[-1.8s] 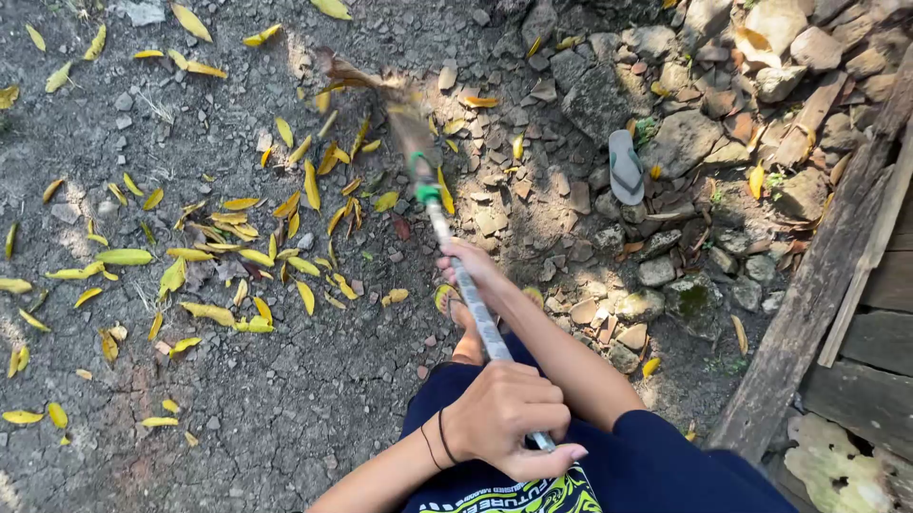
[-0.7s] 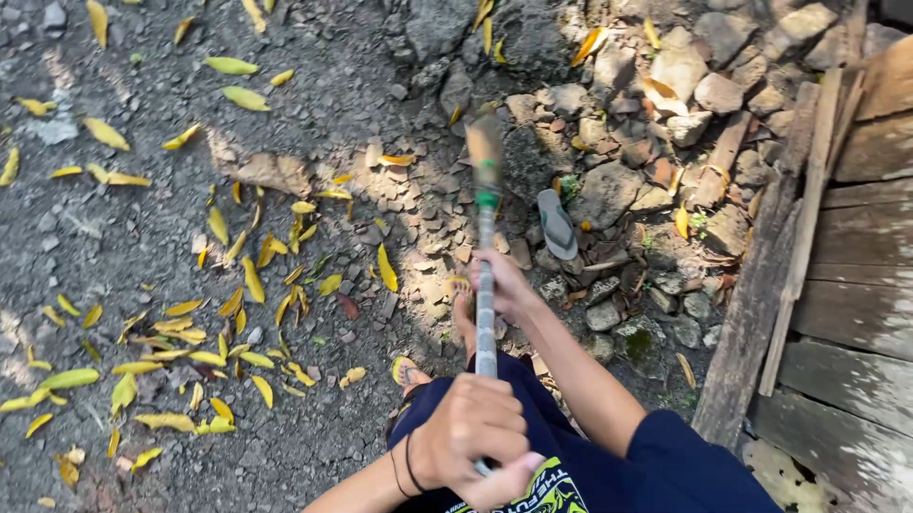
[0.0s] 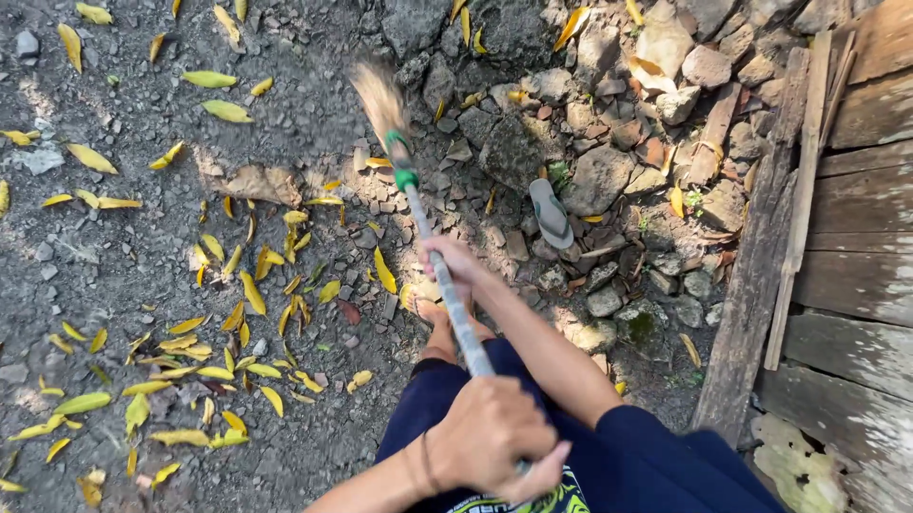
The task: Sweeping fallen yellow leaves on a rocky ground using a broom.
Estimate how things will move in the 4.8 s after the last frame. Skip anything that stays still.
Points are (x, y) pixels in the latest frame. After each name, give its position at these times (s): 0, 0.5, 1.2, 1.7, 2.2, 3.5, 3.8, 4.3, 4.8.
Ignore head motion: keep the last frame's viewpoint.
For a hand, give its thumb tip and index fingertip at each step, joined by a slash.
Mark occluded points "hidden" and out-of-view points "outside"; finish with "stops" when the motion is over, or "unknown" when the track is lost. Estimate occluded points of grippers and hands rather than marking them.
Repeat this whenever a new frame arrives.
broom with gray handle and green collar: (429, 245) (434, 278) (326, 313) (354, 270) (359, 217) (646, 92) (630, 43) (589, 63) (426, 22)
left hand: (560, 448)/(513, 448) (423, 332)/(407, 345) (386, 381)/(372, 395) (428, 452)/(400, 451) (422, 260)/(416, 279) (644, 121)/(631, 138) (713, 159)/(664, 162) (561, 72)/(532, 87) (630, 60)/(585, 83)
right hand: (423, 241)/(420, 246) (434, 268)/(439, 272) (346, 304)/(353, 311) (380, 267)/(381, 274) (367, 214)/(367, 219) (619, 117)/(622, 119) (608, 89)/(603, 93) (564, 100)/(560, 105) (416, 85)/(413, 94)

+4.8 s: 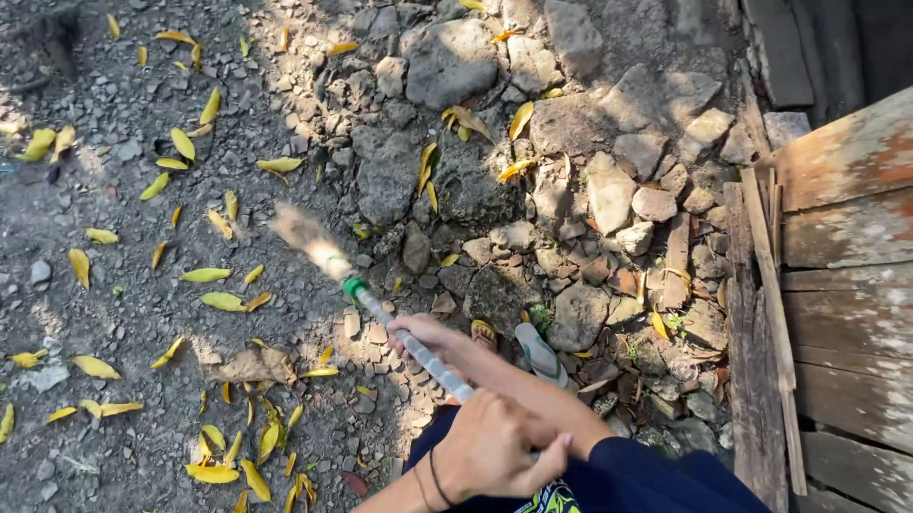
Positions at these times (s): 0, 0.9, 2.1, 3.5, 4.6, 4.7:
broom with gray handle and green collar: (389, 322) (500, 187) (513, 129) (418, 178) (379, 310) (358, 323)
left hand: (561, 446)/(528, 456) (598, 224)/(581, 244) (581, 138)/(575, 163) (578, 125)/(575, 144) (450, 362)/(446, 375) (453, 381)/(442, 394)
right hand: (391, 326)/(390, 331) (482, 214)/(485, 218) (506, 165)/(504, 170) (432, 205)/(432, 213) (403, 316)/(408, 322) (385, 324)/(389, 330)

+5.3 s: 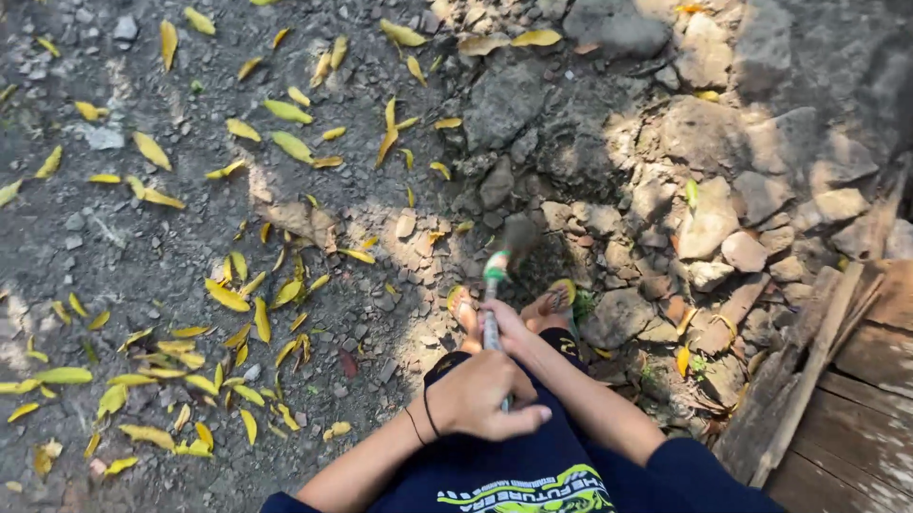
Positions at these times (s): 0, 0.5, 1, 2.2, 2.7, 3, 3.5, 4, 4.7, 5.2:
broom with gray handle and green collar: (491, 302) (424, 271) (496, 302) (724, 225) (742, 137) (811, 125) (748, 127) (765, 9) outside (834, 51)
left hand: (542, 431)/(502, 423) (543, 425)/(516, 419) (563, 415)/(525, 409) (739, 259)/(696, 263) outside outside outside/(892, 156) outside outside outside
right hand: (481, 298)/(481, 307) (418, 278)/(426, 286) (474, 293)/(469, 297) (676, 227)/(671, 229) (668, 160)/(657, 167) (714, 151)/(699, 162) (676, 153)/(669, 158) (683, 65)/(669, 71) (820, 87)/(826, 91) (741, 101)/(736, 107)

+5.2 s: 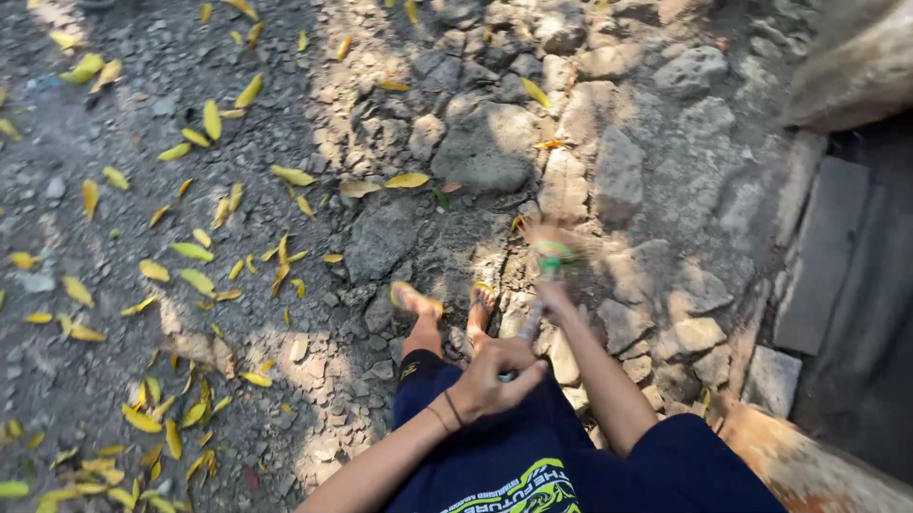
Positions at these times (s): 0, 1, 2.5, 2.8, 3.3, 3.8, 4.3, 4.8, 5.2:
broom with gray handle and green collar: (542, 296) (450, 233) (330, 142) (395, 156) (398, 83) (536, 144) (478, 33) (497, 81) outside
left hand: (541, 368)/(519, 379) (343, 246)/(349, 275) (439, 182)/(418, 201) (424, 133)/(418, 159) (463, 122)/(437, 142) (498, 103)/(481, 126) (550, 78)/(515, 84) (469, 41)/(460, 68) outside
right hand: (537, 284)/(537, 285) (462, 238)/(456, 241) (340, 184)/(344, 189) (398, 199)/(406, 202) (399, 133)/(403, 131) (521, 177)/(527, 177) (462, 82)/(464, 88) (489, 121)/(491, 121) (427, 41)/(428, 45)

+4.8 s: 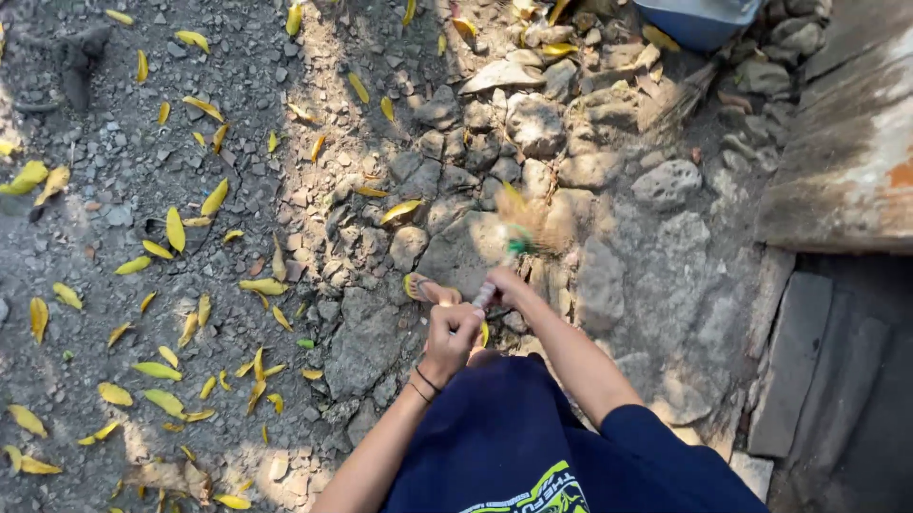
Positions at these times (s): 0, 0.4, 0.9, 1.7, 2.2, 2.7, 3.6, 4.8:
broom with gray handle and green collar: (498, 278) (414, 211) (486, 227) (383, 191) (369, 168) (314, 167) (300, 111) (213, 98)
left hand: (477, 312)/(467, 335) (498, 310)/(473, 324) (445, 235)/(446, 262) (449, 171)/(455, 186) (422, 189)/(411, 214) (328, 141)/(340, 155) (314, 120)/(312, 137) (235, 43)/(242, 69)
right hand: (485, 276)/(488, 277) (423, 231)/(425, 232) (478, 243)/(476, 249) (392, 221)/(397, 221) (377, 197)/(382, 201) (344, 192)/(347, 197) (334, 129)/(331, 137) (249, 135)/(259, 135)

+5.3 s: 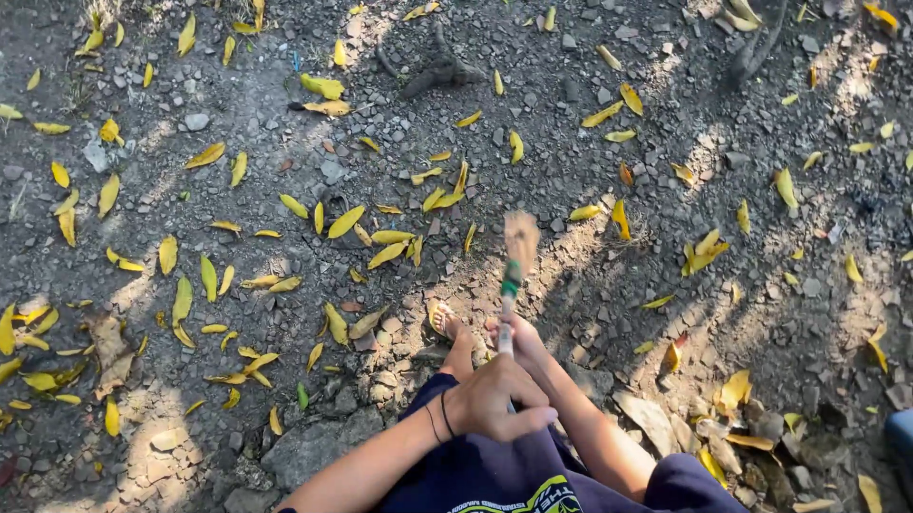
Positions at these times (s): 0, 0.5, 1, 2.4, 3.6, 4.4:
broom with gray handle and green collar: (506, 316) (425, 245) (455, 196) (512, 140) (466, 139) (505, 260)
left hand: (547, 423)/(527, 423) (472, 298)/(455, 311) (505, 270)/(484, 277) (520, 91)/(520, 103) (498, 111)/(499, 120) (589, 143)/(594, 163)
right hand: (503, 314)/(501, 321) (427, 252)/(430, 254) (458, 208)/(459, 214) (512, 178)/(518, 181) (461, 163)/(461, 165) (498, 284)/(500, 283)

